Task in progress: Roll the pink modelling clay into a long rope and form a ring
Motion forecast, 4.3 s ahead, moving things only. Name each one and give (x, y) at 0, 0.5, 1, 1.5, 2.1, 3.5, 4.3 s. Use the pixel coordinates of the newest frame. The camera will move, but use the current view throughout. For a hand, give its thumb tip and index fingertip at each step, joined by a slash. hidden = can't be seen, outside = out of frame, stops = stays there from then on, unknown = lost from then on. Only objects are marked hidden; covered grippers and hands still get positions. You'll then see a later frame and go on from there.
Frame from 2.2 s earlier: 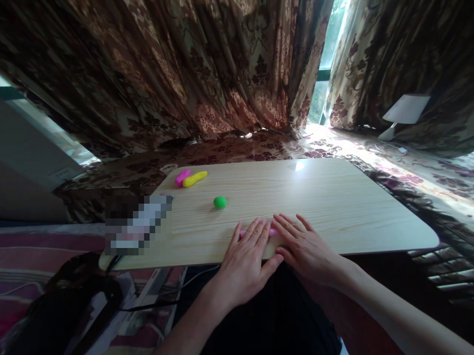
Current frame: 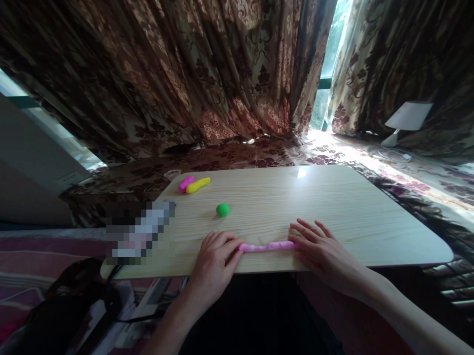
light pink modelling clay rope: (268, 247) (259, 251) (260, 246) (261, 251) (264, 246) (267, 247) (264, 244)
left hand: (243, 250)/(249, 244) (240, 255)/(248, 248) (244, 257)/(250, 246) (246, 261)/(251, 248) (244, 252)/(252, 249) (245, 257)/(251, 251) (245, 260)/(251, 249)
right hand: (301, 251)/(288, 236) (270, 283)/(259, 247) (266, 289)/(261, 246) (266, 295)/(262, 249) (295, 246)/(282, 238) (276, 280)/(271, 239) (272, 279)/(268, 235)

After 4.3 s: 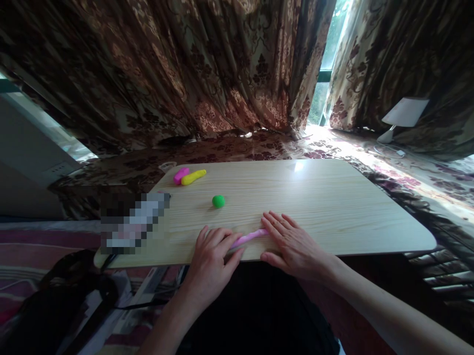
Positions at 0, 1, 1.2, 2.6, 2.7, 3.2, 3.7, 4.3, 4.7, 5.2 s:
light pink modelling clay rope: (258, 234) (251, 221) (278, 252) (272, 237) (273, 238) (272, 248) (268, 238) (267, 238) (269, 228) (269, 233)
left hand: (238, 250)/(245, 239) (232, 243)/(233, 238) (271, 269)/(270, 257) (254, 240)/(260, 234) (254, 241)/(259, 235) (253, 248)/(258, 241) (249, 251)/(256, 241) (245, 243)/(250, 240) (247, 233)/(254, 231) (245, 235)/(255, 227)
right hand: (265, 267)/(262, 225) (284, 216)/(278, 208) (292, 229)/(280, 224) (303, 236)/(289, 223) (305, 236)/(291, 219) (281, 279)/(274, 238) (276, 274)/(274, 232) (293, 229)/(281, 220) (298, 226)/(293, 229) (282, 258)/(276, 227)

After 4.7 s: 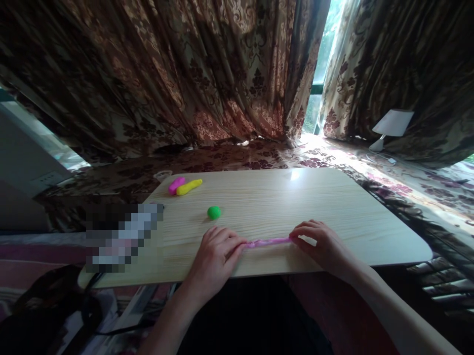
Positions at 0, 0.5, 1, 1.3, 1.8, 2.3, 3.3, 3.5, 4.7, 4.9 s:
light pink modelling clay rope: (266, 242) (265, 247) (263, 241) (261, 241) (263, 243) (262, 252) (259, 259) (259, 250) (263, 248) (265, 249)
left hand: (244, 248)/(251, 246) (241, 250)/(251, 241) (232, 250)/(244, 239) (243, 250)/(243, 223) (265, 273)/(251, 231) (265, 281)/(254, 236) unknown
right hand: (295, 239)/(290, 243) (280, 274)/(273, 241) (280, 276)/(274, 238) (280, 265)/(271, 236) (280, 277)/(274, 242) (281, 286)/(273, 247) (275, 288)/(262, 253) (274, 284)/(262, 249) (299, 249)/(288, 246) (299, 244)/(292, 247)

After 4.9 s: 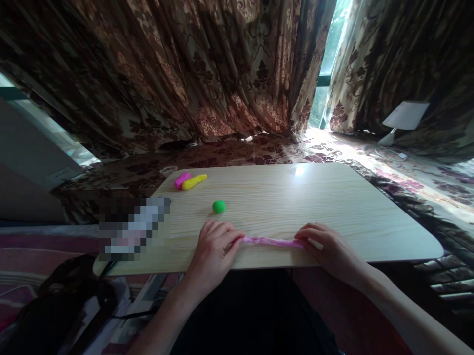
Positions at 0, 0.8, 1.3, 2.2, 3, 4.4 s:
light pink modelling clay rope: (269, 242) (272, 239) (272, 250) (259, 238) (260, 239) (263, 235)
left hand: (242, 241)/(247, 240) (274, 267)/(273, 237) (273, 274)/(275, 241) (245, 256)/(243, 225) (250, 270)/(246, 233) (231, 241)/(235, 223)
right hand: (304, 238)/(296, 240) (294, 266)/(285, 238) (295, 286)/(284, 248) (283, 264)/(272, 234) (281, 274)/(272, 237) (305, 235)/(293, 221)

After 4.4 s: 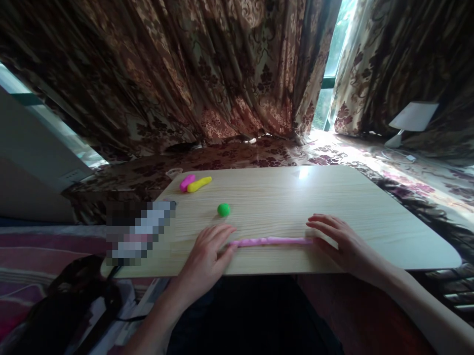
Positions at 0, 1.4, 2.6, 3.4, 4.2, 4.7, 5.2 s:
left hand: (238, 247)/(242, 229) (276, 263)/(271, 230) (274, 270)/(271, 235) (271, 264)/(268, 233) (268, 273)/(266, 239) (281, 275)/(278, 240) (279, 266)/(275, 234)
right hand: (312, 241)/(301, 227) (296, 264)/(287, 234) (298, 275)/(287, 239) (298, 271)/(289, 237) (302, 279)/(292, 241) (291, 281)/(279, 243) (290, 273)/(281, 238)

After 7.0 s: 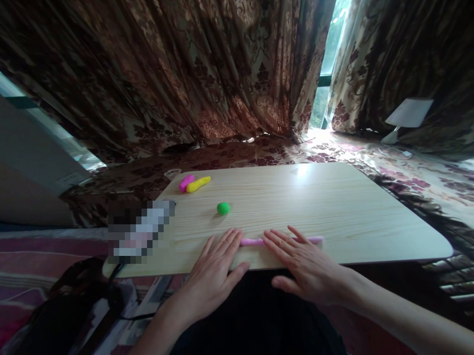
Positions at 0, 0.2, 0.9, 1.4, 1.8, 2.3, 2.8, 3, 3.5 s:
light pink modelling clay rope: (264, 242) (266, 238) (275, 237) (281, 242) (282, 244) (282, 244) (279, 234) (281, 250) (278, 238)
left hand: (245, 265)/(247, 234) (243, 248)/(248, 230) (258, 249)/(257, 223) (291, 271)/(286, 238) (290, 272)/(287, 239) (290, 275)/(287, 241) (287, 267)/(283, 236) (287, 280)/(286, 244) (284, 271)/(282, 238)
right hand: (274, 280)/(262, 239) (283, 239)/(275, 219) (316, 240)/(301, 223) (300, 268)/(295, 233) (300, 277)/(294, 238) (302, 280)/(294, 239) (301, 268)/(295, 230) (307, 286)/(296, 242) (306, 276)/(296, 237)

